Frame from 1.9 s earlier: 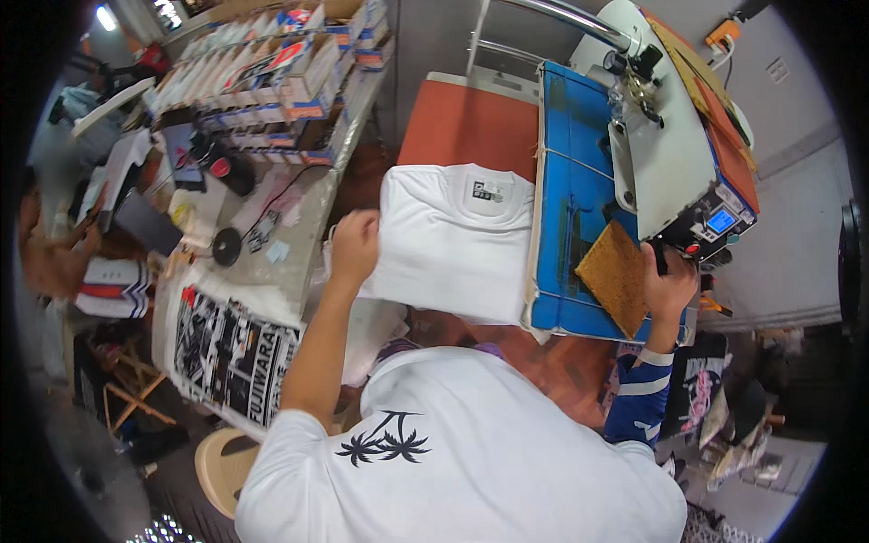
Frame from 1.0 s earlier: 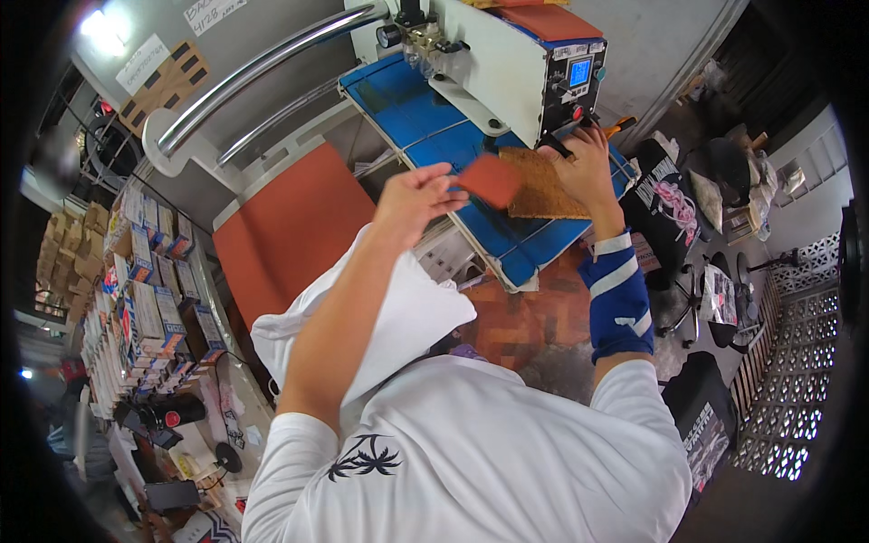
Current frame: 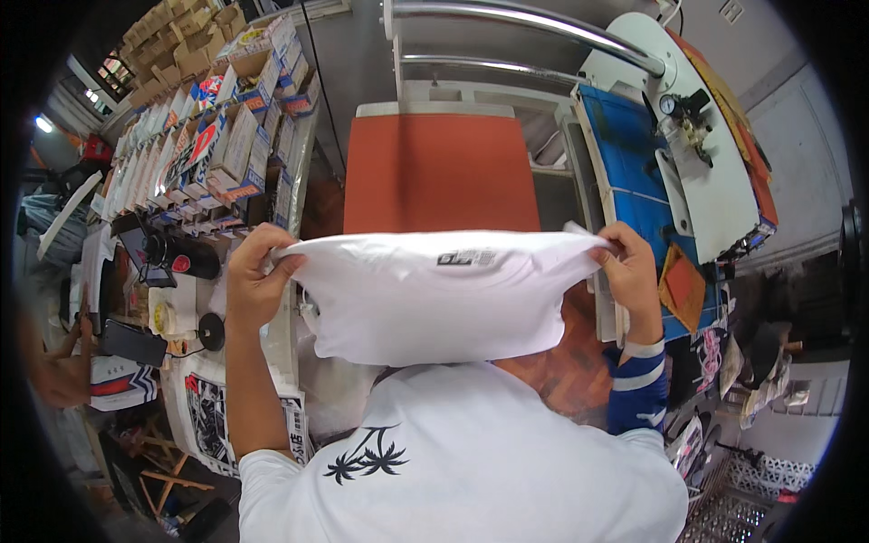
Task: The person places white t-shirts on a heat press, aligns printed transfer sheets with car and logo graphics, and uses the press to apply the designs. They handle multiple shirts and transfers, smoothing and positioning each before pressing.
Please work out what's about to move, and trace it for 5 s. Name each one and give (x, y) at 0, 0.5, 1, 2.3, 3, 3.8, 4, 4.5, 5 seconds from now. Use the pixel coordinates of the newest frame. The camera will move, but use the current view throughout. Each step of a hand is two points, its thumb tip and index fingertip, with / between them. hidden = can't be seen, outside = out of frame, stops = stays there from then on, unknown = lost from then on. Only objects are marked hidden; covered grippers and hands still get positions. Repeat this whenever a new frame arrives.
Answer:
plain white t-shirt: (437, 296) (442, 273) (439, 226) (434, 219) (440, 238) (437, 247) (436, 245) (441, 242) (435, 215)
left hand: (308, 263)/(301, 256) (256, 228)/(250, 221) (326, 123)/(324, 126) (350, 118)/(346, 124) (334, 285)/(336, 284) (326, 319)/(332, 319) (328, 320)/(335, 319) (331, 329)/(339, 330) (331, 191)/(333, 185)
right hand: (587, 258)/(591, 250) (642, 228)/(644, 221) (540, 122)/(544, 123) (516, 120)/(514, 130) (542, 274)/(544, 275) (561, 307)/(555, 303) (567, 304)/(563, 305) (551, 310)/(549, 314) (529, 183)/(538, 172)

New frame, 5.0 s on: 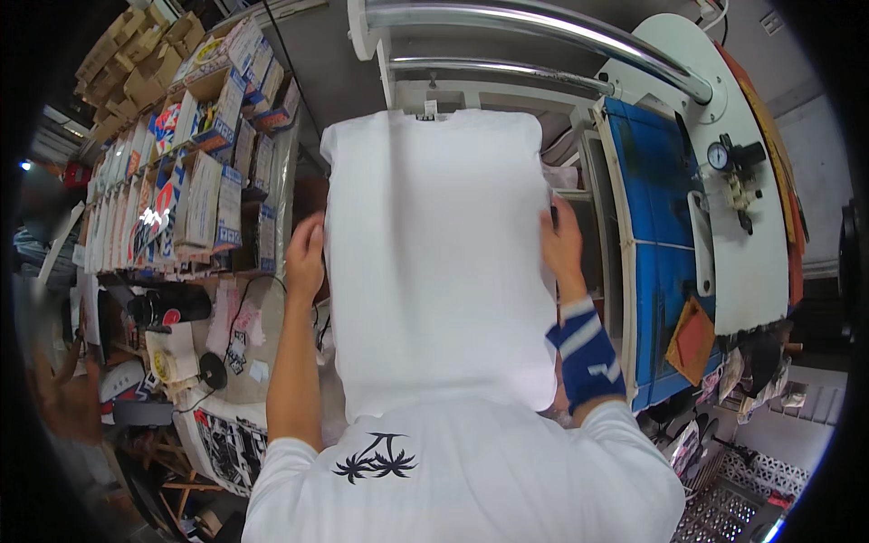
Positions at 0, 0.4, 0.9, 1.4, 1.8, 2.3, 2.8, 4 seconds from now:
plain white t-shirt: (439, 258) (444, 250) (443, 249) (448, 249) (441, 243) (447, 248) (444, 240) (444, 276)
left hand: (321, 229)/(323, 218) (334, 158)/(354, 162) (324, 155)/(328, 165) (339, 155)/(347, 169) (320, 147)/(332, 156) (325, 149)/(335, 162) (418, 144)/(419, 137) (333, 359)/(332, 358)
right hand: (545, 217)/(556, 203) (543, 159)/(528, 165) (546, 157)/(542, 163) (546, 159)/(542, 167) (559, 157)/(557, 165) (554, 156)/(556, 166) (455, 154)/(462, 135) (561, 338)/(554, 338)

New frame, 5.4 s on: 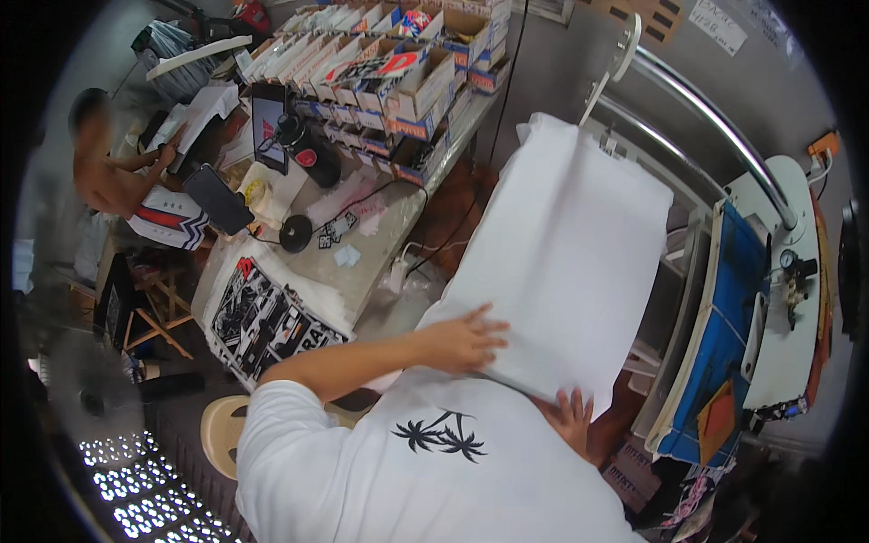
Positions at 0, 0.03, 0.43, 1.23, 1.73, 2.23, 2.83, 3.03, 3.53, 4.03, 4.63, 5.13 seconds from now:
Initial D logo transfer sheet: (373, 69) (373, 69) (395, 56) (563, 217) (584, 301) (581, 294) (578, 283) (574, 271) (592, 194) stops
left hand: (479, 363)/(496, 361) (474, 328)/(488, 325) (408, 60)/(398, 45) (552, 258)/(563, 245) (563, 293)/(567, 298) (558, 288)/(556, 288) (545, 275)/(543, 279) (544, 255)/(539, 256) (558, 186)/(556, 178) (562, 200)/(567, 182) (562, 209)/(564, 184) (563, 208)/(565, 184)
right hand: (550, 414)/(553, 398) (553, 415)/(556, 402) (568, 379)/(570, 375) (583, 272)/(573, 258) (603, 322)/(601, 312) (618, 318)/(614, 314) (616, 305)/(612, 303) (610, 290)/(611, 289) (620, 216)/(630, 211) (601, 233)/(619, 219) stops

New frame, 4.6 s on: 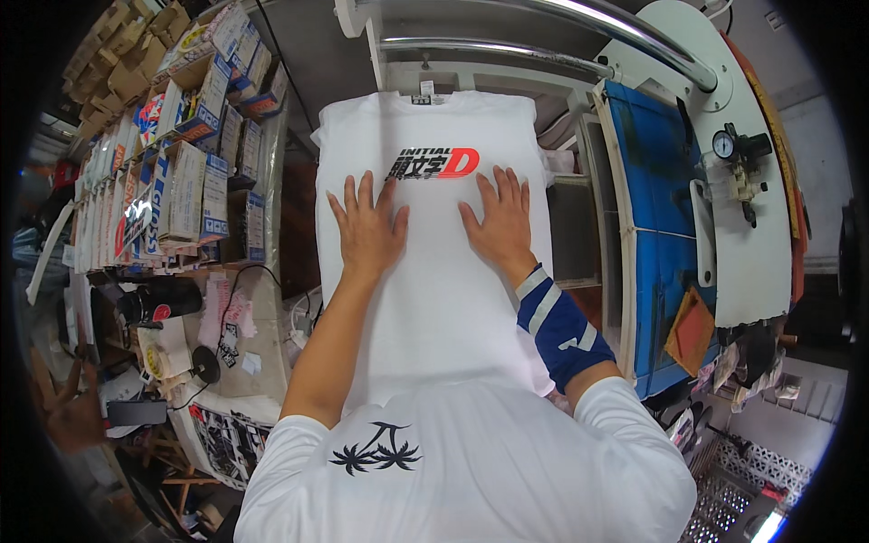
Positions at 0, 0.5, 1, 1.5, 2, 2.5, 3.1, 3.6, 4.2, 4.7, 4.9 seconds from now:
left hand: (403, 210)/(390, 182) (403, 210)/(391, 182) (403, 211)/(391, 183) (400, 210)/(389, 182) (403, 209)/(391, 182) (403, 210)/(392, 183) (402, 210)/(391, 183) (402, 209)/(391, 182) (401, 211)/(391, 183) (384, 191)/(385, 176) (383, 200)/(386, 180)

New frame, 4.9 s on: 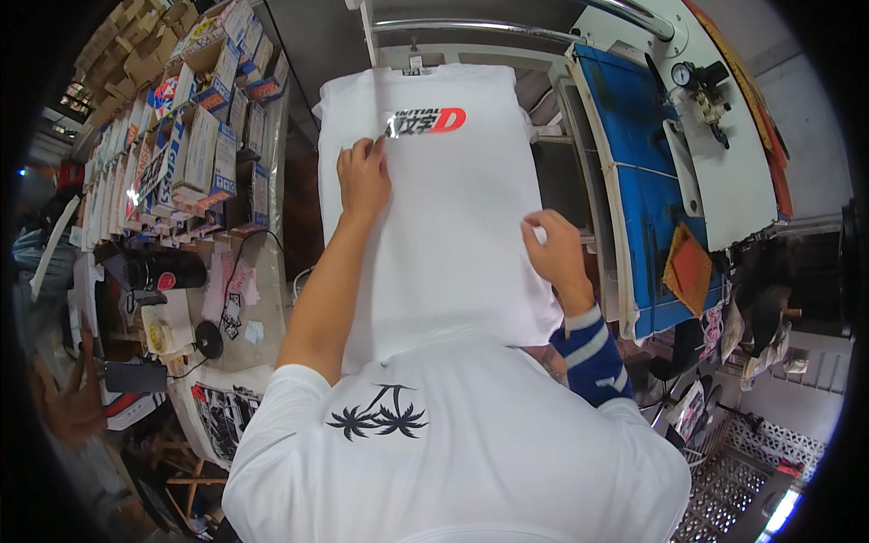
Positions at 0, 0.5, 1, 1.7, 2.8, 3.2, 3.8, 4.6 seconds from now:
blue and white heat press head: (682, 168) (682, 168) (681, 165) (677, 161) (502, 187) (466, 187) (428, 166) (428, 166)
left hand: (380, 160)/(382, 141) (382, 156)/(382, 137) (383, 156)/(382, 138) (380, 156)/(380, 137) (323, 319)/(324, 313) (393, 412)/(389, 406) outside outside
right hand: (528, 223)/(530, 218) (687, 263)/(688, 262) (735, 252)/(739, 252) (724, 245)/(722, 242) (526, 284)/(627, 243) (455, 284)/(558, 235) (331, 470)/(303, 439) outside

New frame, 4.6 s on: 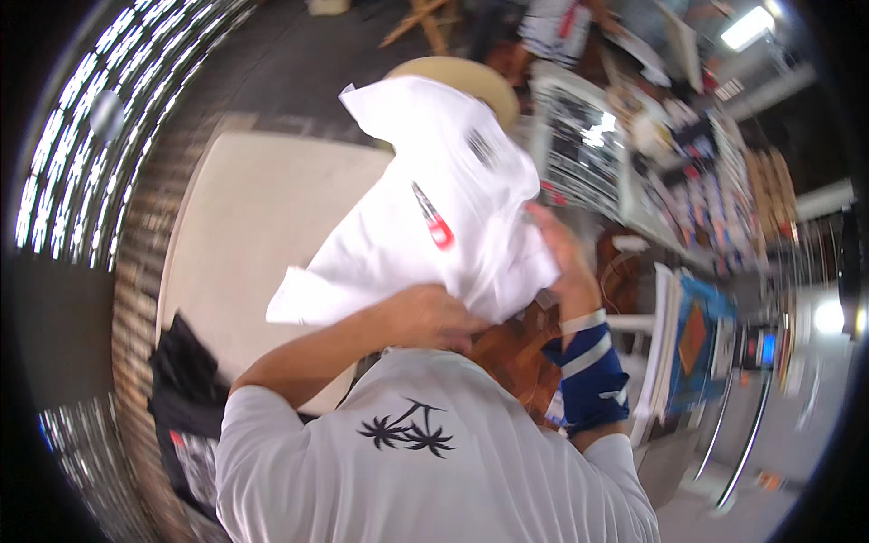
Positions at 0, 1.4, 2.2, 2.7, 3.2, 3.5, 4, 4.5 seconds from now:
white t-shirt with Fujiwara car print: (434, 217) (674, 503) (642, 470) (663, 480) (666, 480) (661, 476) (667, 479) (651, 475)
clear transfer backing film: (432, 214) (642, 510) (668, 462) (676, 468) (671, 466) (647, 527) (628, 528) (606, 529)
left hand: (454, 308)/(468, 294) (689, 436)/(693, 434) (705, 430)/(707, 423) (656, 448)/(663, 448) (641, 441)/(652, 430) (633, 435)/(630, 427) (648, 445)/(647, 442) (628, 428)/(627, 421)
right hand: (527, 230)/(519, 213) outside (665, 505)/(665, 507) (675, 457)/(679, 451) (680, 469)/(680, 468) (668, 524)/(666, 523) (655, 457)/(656, 458) (616, 533)/(611, 533)

